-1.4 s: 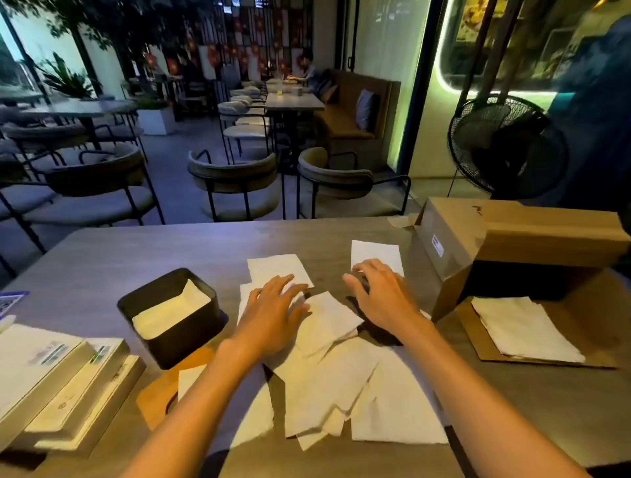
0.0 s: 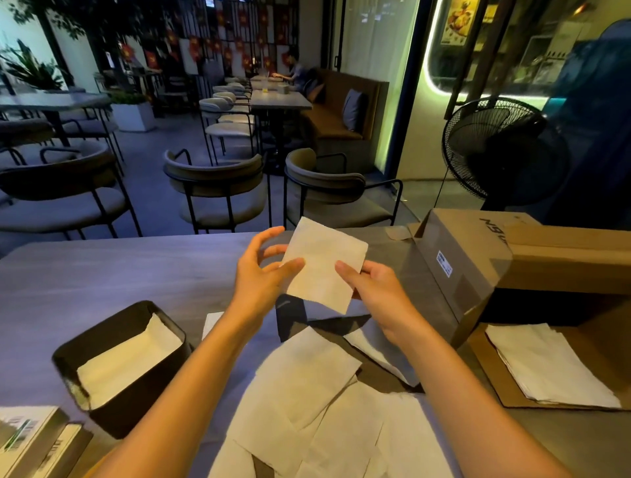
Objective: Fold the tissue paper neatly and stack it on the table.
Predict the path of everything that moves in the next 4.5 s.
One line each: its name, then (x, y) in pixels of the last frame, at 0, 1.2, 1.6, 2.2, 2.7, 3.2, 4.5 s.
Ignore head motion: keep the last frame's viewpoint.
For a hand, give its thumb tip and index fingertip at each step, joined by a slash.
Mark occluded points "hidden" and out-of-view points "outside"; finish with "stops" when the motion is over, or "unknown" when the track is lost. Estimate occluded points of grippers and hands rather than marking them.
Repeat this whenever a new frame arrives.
white tissue sheet: (323, 264) (338, 293) hidden hidden hidden hidden hidden
white tissue sheet: (380, 352) (380, 350) (356, 308) (345, 280) (346, 287) (339, 320) (339, 320)
white tissue sheet: (314, 373) (314, 373) (314, 373) (314, 373) (314, 373) (311, 372) (332, 282)
left hand: (298, 256)/(281, 228) (319, 303)/(310, 284) (317, 276)/(317, 274) (311, 281)/(307, 267) (309, 283)/(303, 263) (304, 334)/(293, 326) (310, 289)/(309, 280)
right hand: (340, 263)/(338, 264) (398, 329)/(403, 310) (358, 258)/(359, 263) (360, 267)/(362, 260) (357, 272)/(359, 263) (330, 305)/(337, 315) (357, 265)/(351, 255)

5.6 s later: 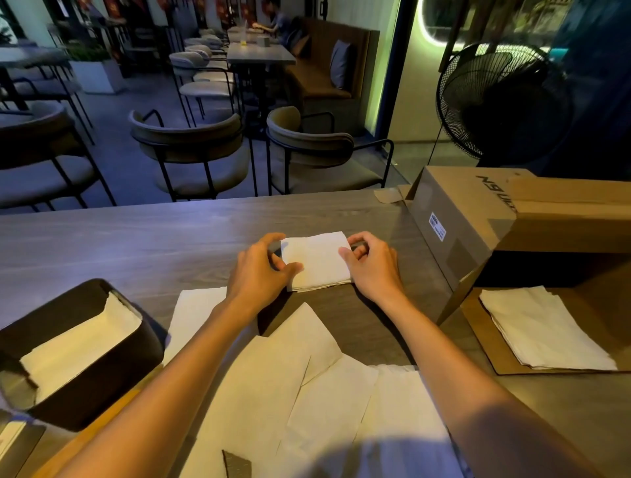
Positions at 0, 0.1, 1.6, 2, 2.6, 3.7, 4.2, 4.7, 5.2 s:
white tissue sheet: (317, 259) (318, 260) (330, 261) hidden hidden hidden hidden hidden hidden
white tissue sheet: (311, 340) (311, 340) (303, 354) (289, 309) (319, 246) (321, 261) hidden hidden hidden
white tissue sheet: (330, 406) (330, 406) (330, 406) (330, 406) (330, 406) (330, 406) (326, 410) (296, 354) (295, 290)
left hand: (299, 260)/(283, 231) (297, 259)/(281, 232) (272, 355)/(272, 333) (273, 277)/(283, 291) (292, 252)/(279, 220) (301, 263)/(294, 252) (281, 351)/(274, 338) (289, 366)/(282, 323) (269, 268)/(273, 251)
right hand: (344, 246)/(348, 238) (343, 246)/(348, 238) (316, 293)/(308, 284) (325, 254)/(316, 235) (340, 246)/(344, 225) (337, 255)/(346, 235) (321, 366)/(334, 359) (307, 278)/(323, 274) (339, 240)/(350, 240)

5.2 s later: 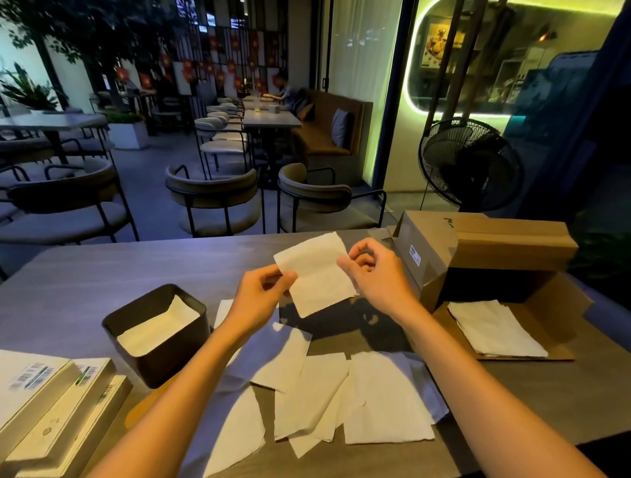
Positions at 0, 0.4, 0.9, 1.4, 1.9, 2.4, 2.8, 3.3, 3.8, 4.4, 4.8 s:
white tissue sheet: (315, 273) (323, 266) (323, 271) (324, 266) (330, 266) (330, 266) (330, 266) hidden hidden hidden hidden
white tissue sheet: (274, 357) (274, 357) (274, 357) (274, 357) (274, 357) (286, 341) (301, 288) (318, 266) (325, 273) stops
left hand: (294, 274)/(295, 264) (313, 281)/(301, 259) (305, 278)/(292, 253) (311, 284)/(303, 262) (316, 292)/(307, 297) (298, 304)/(294, 304) (288, 290)/(280, 282) (301, 268)/(302, 274) (306, 272)/(298, 258) (309, 279)/(307, 269) (310, 279)/(308, 269)
right hand: (340, 256)/(347, 256) (346, 261)/(350, 261) (343, 268)/(345, 268) (343, 270)/(346, 269) (344, 267)/(349, 260) (308, 291)/(309, 306) (330, 278)/(328, 281) (340, 261)/(340, 263) (346, 267)/(348, 263) (346, 275)/(348, 261) (343, 275)/(338, 258)

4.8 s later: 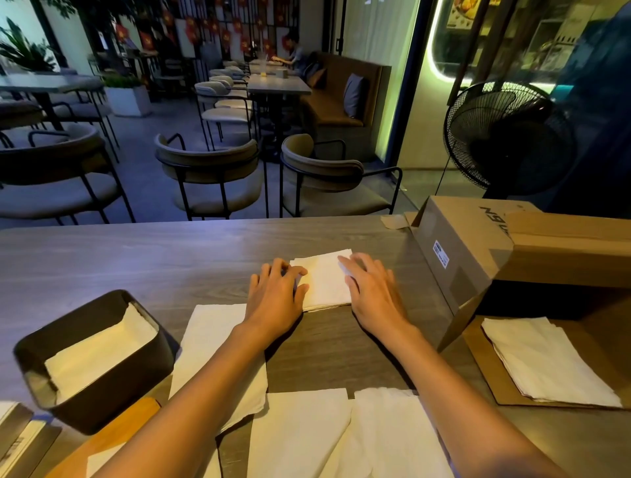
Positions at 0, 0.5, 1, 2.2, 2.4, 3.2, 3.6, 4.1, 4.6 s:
white tissue sheet: (242, 389) (242, 389) (242, 389) (279, 285) (299, 288) (322, 275) (322, 278) (322, 278) (313, 281)
white tissue sheet: (212, 330) (212, 330) (212, 330) (212, 330) (212, 330) (212, 330) (212, 330) (212, 330) (223, 343)
left hand: (307, 281)/(305, 266) (303, 284)/(299, 262) (276, 292)/(276, 284) (256, 286)/(264, 291) (262, 281)/(270, 290) (299, 270)/(292, 262) (300, 273)/(288, 252) (303, 274)/(288, 253) (249, 286)/(236, 277)
right hand: (349, 276)/(343, 253) (343, 279)/(340, 265) (328, 280)/(326, 267) (317, 272)/(321, 283) (333, 269)/(339, 275) (354, 258)/(351, 254) (350, 266)/(349, 262) (350, 272)/(348, 267) (332, 272)/(333, 264)

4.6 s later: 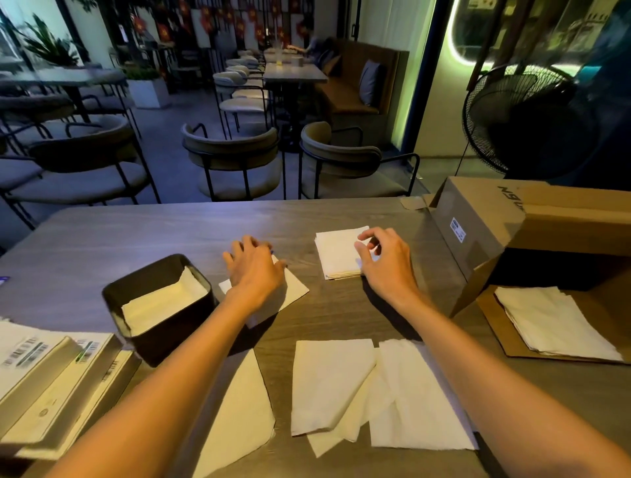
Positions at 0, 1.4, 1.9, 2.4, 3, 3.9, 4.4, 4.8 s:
white tissue sheet: (271, 294) (349, 244) (353, 248) (352, 254) (352, 254) hidden hidden hidden
white tissue sheet: (329, 381) (329, 381) (329, 381) (329, 381) (331, 330) (351, 238) (350, 249) (353, 249)
left hand: (283, 256)/(271, 249) (324, 251)/(318, 233) (334, 251)/(324, 226) (346, 292)/(335, 292) (330, 305)/(324, 296) (326, 238)/(325, 232) (328, 243)/(315, 221) (334, 248)/(323, 225)
right hand: (358, 243)/(359, 236) (371, 243)/(373, 239) (375, 243)/(380, 236) (364, 252)/(369, 245) (341, 299)/(347, 305) (373, 239)/(377, 232) (371, 243)/(374, 237) (372, 251)/(378, 239)

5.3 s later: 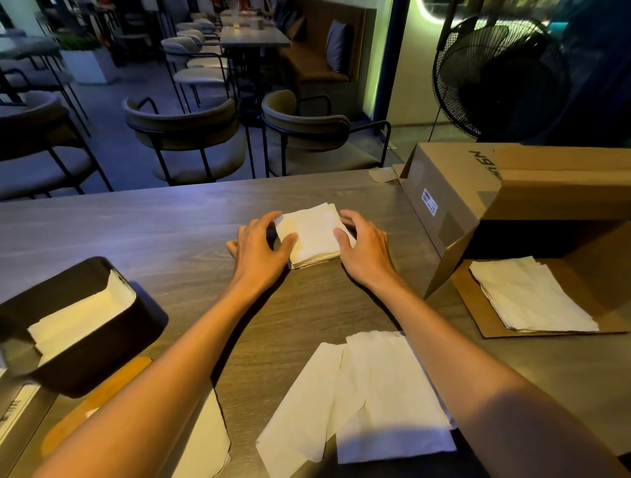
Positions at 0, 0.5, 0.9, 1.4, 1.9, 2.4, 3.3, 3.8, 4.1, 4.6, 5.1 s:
white tissue sheet: (304, 408) (304, 408) (304, 408) (304, 408) (300, 419) (302, 342) (313, 295) (313, 225) (315, 228) (313, 232) (311, 232)
left hand: (292, 233)/(279, 212) (289, 224)/(278, 213) (282, 227)/(275, 210) (289, 267)/(289, 266) (309, 384)/(296, 377) (282, 310)/(297, 319) (284, 281)/(284, 267) (284, 223)/(280, 211) (291, 224)/(283, 206) (294, 226)/(276, 201) (292, 229)/(277, 215)
right hand: (338, 230)/(341, 211) (342, 232)/(344, 214) (344, 227)/(344, 216) (336, 253)/(331, 249) (331, 307)/(326, 302) (314, 301)/(320, 295) (341, 256)/(340, 255) (345, 204)/(344, 202) (340, 210)/(340, 211) (338, 213)/(341, 210) (336, 216)/(340, 209)

